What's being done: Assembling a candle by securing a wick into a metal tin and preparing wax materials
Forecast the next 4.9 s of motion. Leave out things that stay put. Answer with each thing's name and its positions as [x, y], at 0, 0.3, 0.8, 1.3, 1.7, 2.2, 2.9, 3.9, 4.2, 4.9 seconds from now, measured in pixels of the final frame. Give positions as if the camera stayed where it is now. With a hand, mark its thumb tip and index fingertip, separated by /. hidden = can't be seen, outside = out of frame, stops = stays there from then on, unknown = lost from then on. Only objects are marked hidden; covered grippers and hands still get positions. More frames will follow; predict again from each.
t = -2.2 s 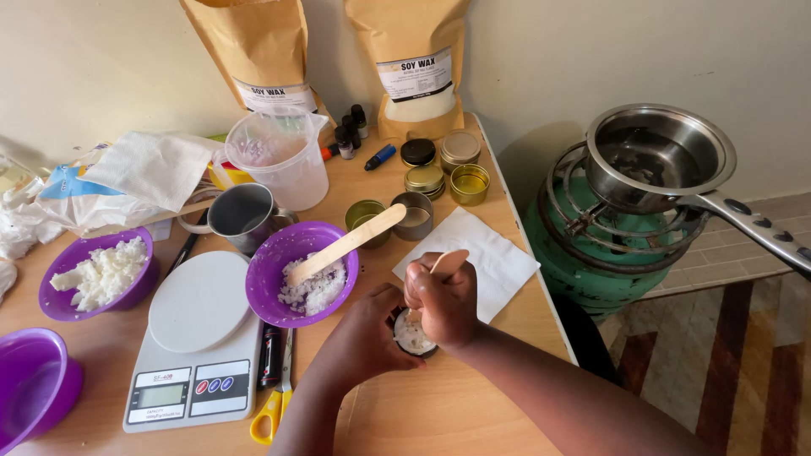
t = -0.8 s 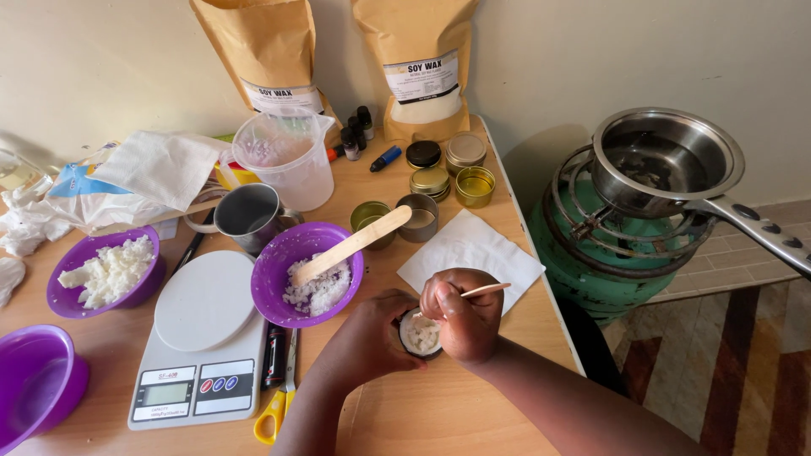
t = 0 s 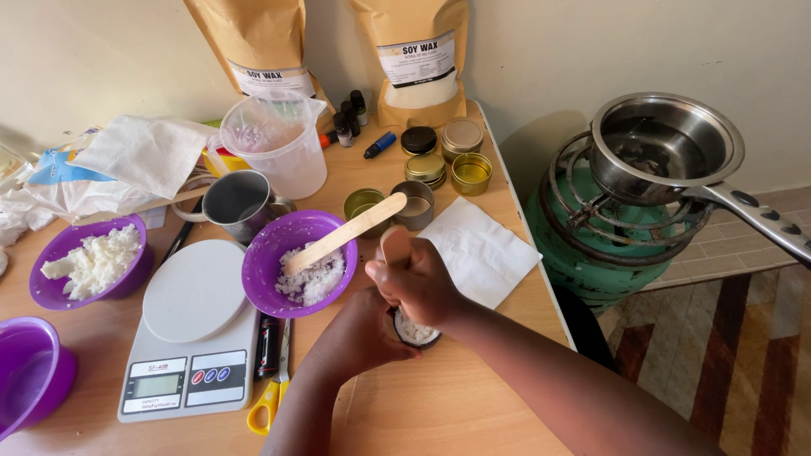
wooden craft stick: [399, 266] [432, 255] [461, 290] [453, 285] [431, 265] [416, 254] [462, 292] [417, 253] [444, 262] [457, 294]
left hand: [417, 356]/[415, 313] [413, 357]/[426, 300] [418, 368]/[417, 303] [417, 365]/[418, 310] [419, 364]/[421, 304] [415, 364]/[417, 317] [422, 367]/[424, 304] [419, 363]/[420, 312] [407, 356]/[421, 291] [423, 364]/[412, 303]
right hand: [371, 270]/[400, 281] [414, 244]/[431, 278] [436, 277]/[447, 307] [426, 274]/[438, 301] [407, 255]/[428, 281] [393, 241]/[414, 261] [438, 280]/[446, 310] [394, 236]/[412, 261] [421, 247]/[441, 277] [432, 284]/[441, 310]

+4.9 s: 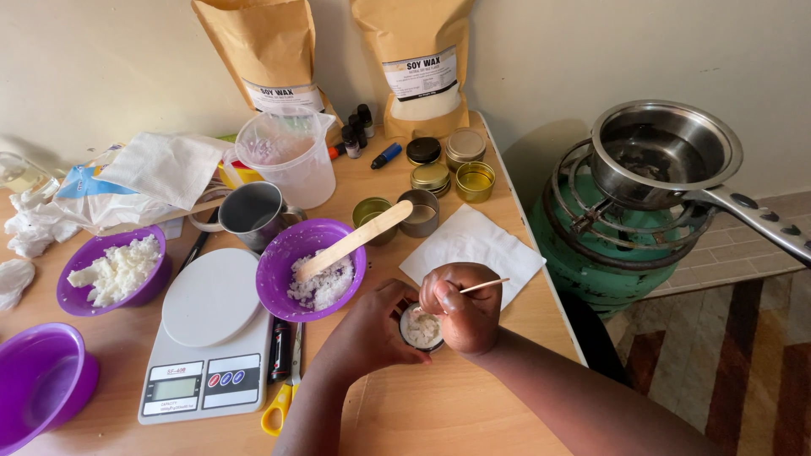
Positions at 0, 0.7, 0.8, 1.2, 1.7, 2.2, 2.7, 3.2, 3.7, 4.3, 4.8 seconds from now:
small black candle tin with wax: [422, 328] [422, 328] [422, 328] [424, 331] [425, 329] [423, 331] [425, 330] [425, 328] [318, 270] [304, 261] [305, 260]
wooden craft stick: [463, 294] [433, 268] [428, 265] [441, 286] [467, 289] [456, 290] [430, 271] [455, 280] [379, 260] stops
left hand: [431, 364]/[420, 306] [431, 363]/[423, 302] [431, 363]/[424, 297] [424, 361]/[425, 307] [428, 365]/[427, 309] [429, 364]/[429, 315] [427, 361]/[429, 314] [426, 360]/[428, 311] [311, 296]/[309, 240] [298, 284]/[304, 235] [294, 282]/[304, 234]
right hand: [438, 284]/[447, 309] [409, 262]/[431, 285] [405, 257]/[427, 278] [417, 298]/[437, 311] [440, 278]/[450, 308] [431, 282]/[447, 307] [407, 270]/[425, 289] [430, 286]/[451, 309] [360, 257]/[337, 241] [366, 263]/[364, 261] [362, 263]/[361, 261]

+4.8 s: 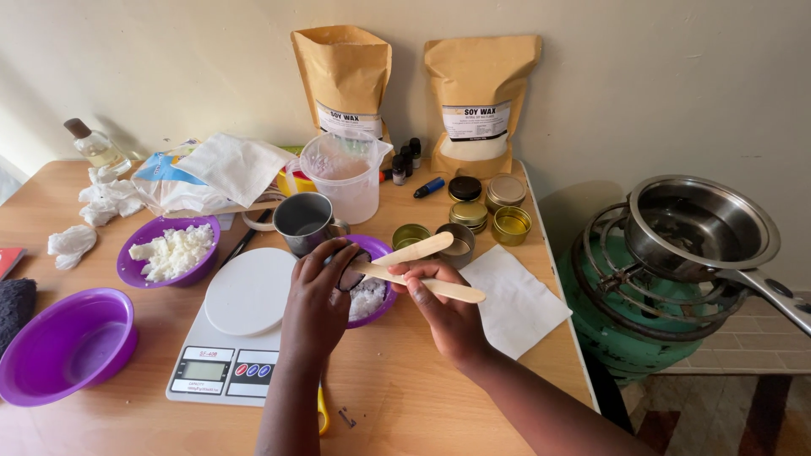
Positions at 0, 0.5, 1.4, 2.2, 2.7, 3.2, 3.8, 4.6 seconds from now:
small black candle tin with wax: [351, 270] [357, 270] [361, 266] [357, 263] [359, 265] [333, 266] [432, 353] [437, 366]
wooden craft stick: [418, 281] [426, 280] [418, 294] [416, 303] [421, 286] [435, 276] [419, 282] [417, 296]
left hand: [337, 289]/[356, 246] [338, 290]/[363, 252] [339, 287]/[360, 251] [331, 296]/[359, 250] [337, 285]/[364, 253] [362, 284]/[306, 241] [424, 384]/[444, 324] [394, 299]/[387, 282]
right hand: [410, 282]/[406, 280] [412, 278]/[407, 277] [406, 299]/[408, 301] [411, 308]/[409, 306] [416, 286]/[417, 288] [429, 269]/[425, 273] [417, 277]/[412, 280] [396, 308]/[399, 279]

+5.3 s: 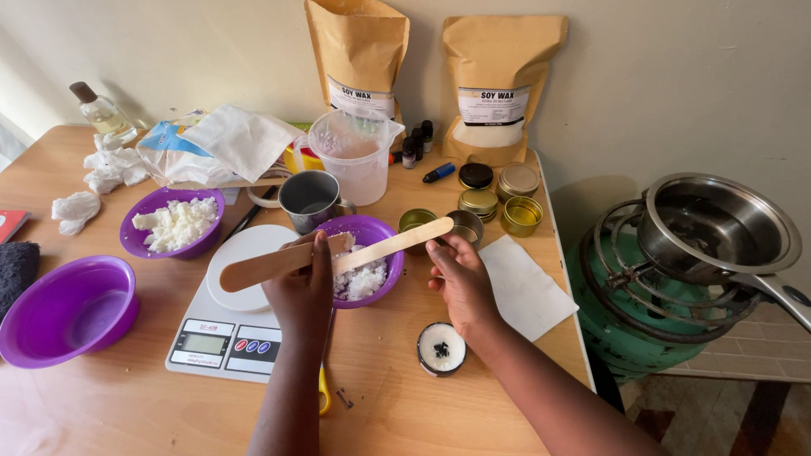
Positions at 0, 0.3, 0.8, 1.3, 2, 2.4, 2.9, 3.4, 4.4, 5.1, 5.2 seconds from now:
wooden craft stick: [288, 260] [280, 256] [284, 256] [276, 258] [301, 260] [297, 259] [299, 263] [300, 260] [292, 266] [277, 271] [274, 271]
wooden craft stick: [390, 246] [388, 251] [393, 258] [414, 260] [417, 269] [411, 272] [420, 268] [419, 268] [421, 261] [363, 274] [359, 277]
left hand: [320, 233]/[323, 235] [315, 236]/[319, 241] [301, 237]/[326, 238] [293, 236]/[303, 236] [315, 245]/[335, 249] [313, 243]/[325, 245] [314, 244]/[327, 246] [316, 245]/[321, 244] [304, 238]/[329, 252] [266, 249]/[304, 256] [260, 252]/[300, 258]
right hand: [427, 242]/[439, 231] [419, 243]/[427, 239] [404, 262]/[418, 245] [420, 264]/[406, 253] [406, 277]/[395, 266] [411, 283]/[397, 268] [408, 282]/[398, 268] [413, 285]/[401, 267] [416, 274]/[402, 260] [380, 331]/[362, 303] [376, 336]/[356, 306]

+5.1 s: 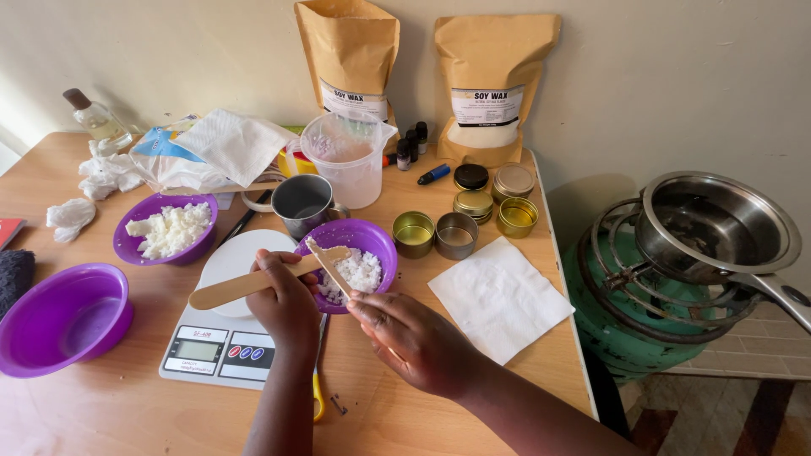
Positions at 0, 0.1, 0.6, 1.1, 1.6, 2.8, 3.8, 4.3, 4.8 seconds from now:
wooden craft stick: [269, 277] [266, 277] [257, 279] [252, 278] [264, 277] [245, 276] [256, 262] [287, 260] [261, 263]
wooden craft stick: [342, 284] [340, 286] [343, 278] [352, 276] [336, 283] [347, 268] [389, 276] [376, 276] [397, 266]
left hand: [257, 255]/[296, 262] [252, 258]/[292, 264] [241, 260]/[282, 267] [233, 262]/[276, 269] [245, 259]/[287, 269] [255, 242]/[275, 260] [261, 237]/[270, 249] [313, 247]/[326, 247] [266, 248]/[284, 249]
right hand: [372, 336]/[353, 308] [367, 341]/[347, 311] [370, 334]/[350, 304] [374, 330]/[355, 298] [366, 342]/[348, 307] [376, 328]/[356, 298] [395, 294]/[383, 269] [397, 304]/[382, 276] [414, 274]/[398, 255]

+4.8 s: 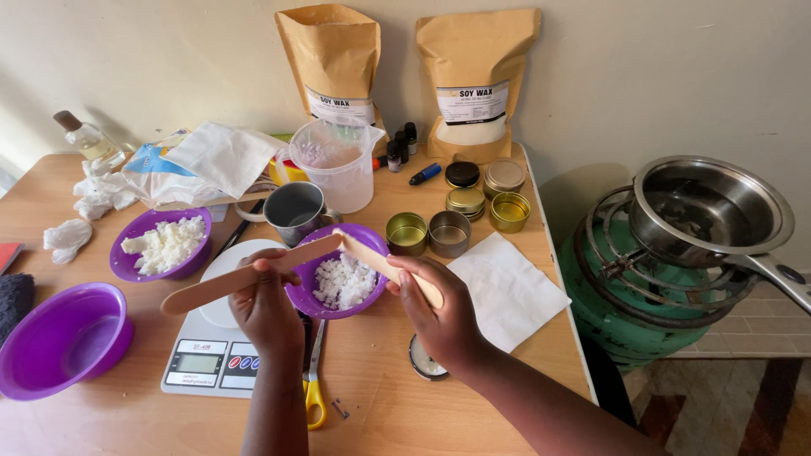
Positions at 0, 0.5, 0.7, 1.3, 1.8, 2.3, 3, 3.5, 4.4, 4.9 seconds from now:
small black candle tin with wax: [427, 360] [427, 360] [427, 360] [406, 360] [438, 353] [443, 352] stops
wooden craft stick: [253, 274] [266, 272] [336, 294] [516, 270] [505, 302] [490, 311] [479, 305] [474, 302] [500, 308] [491, 320]
left hand: [258, 259]/[276, 258] [245, 267]/[287, 253] [312, 265]/[355, 281] [421, 378]/[415, 318] [448, 385]/[448, 322] [453, 382]/[455, 326] stops
right hand: [404, 276]/[388, 258] [415, 254]/[431, 239] [443, 240]/[447, 219] [546, 226]/[524, 226] [525, 267]/[502, 304] [504, 284]/[490, 319] [480, 276]/[476, 311] [469, 270]/[469, 304] [508, 276]/[496, 313] [490, 300]/[485, 331]

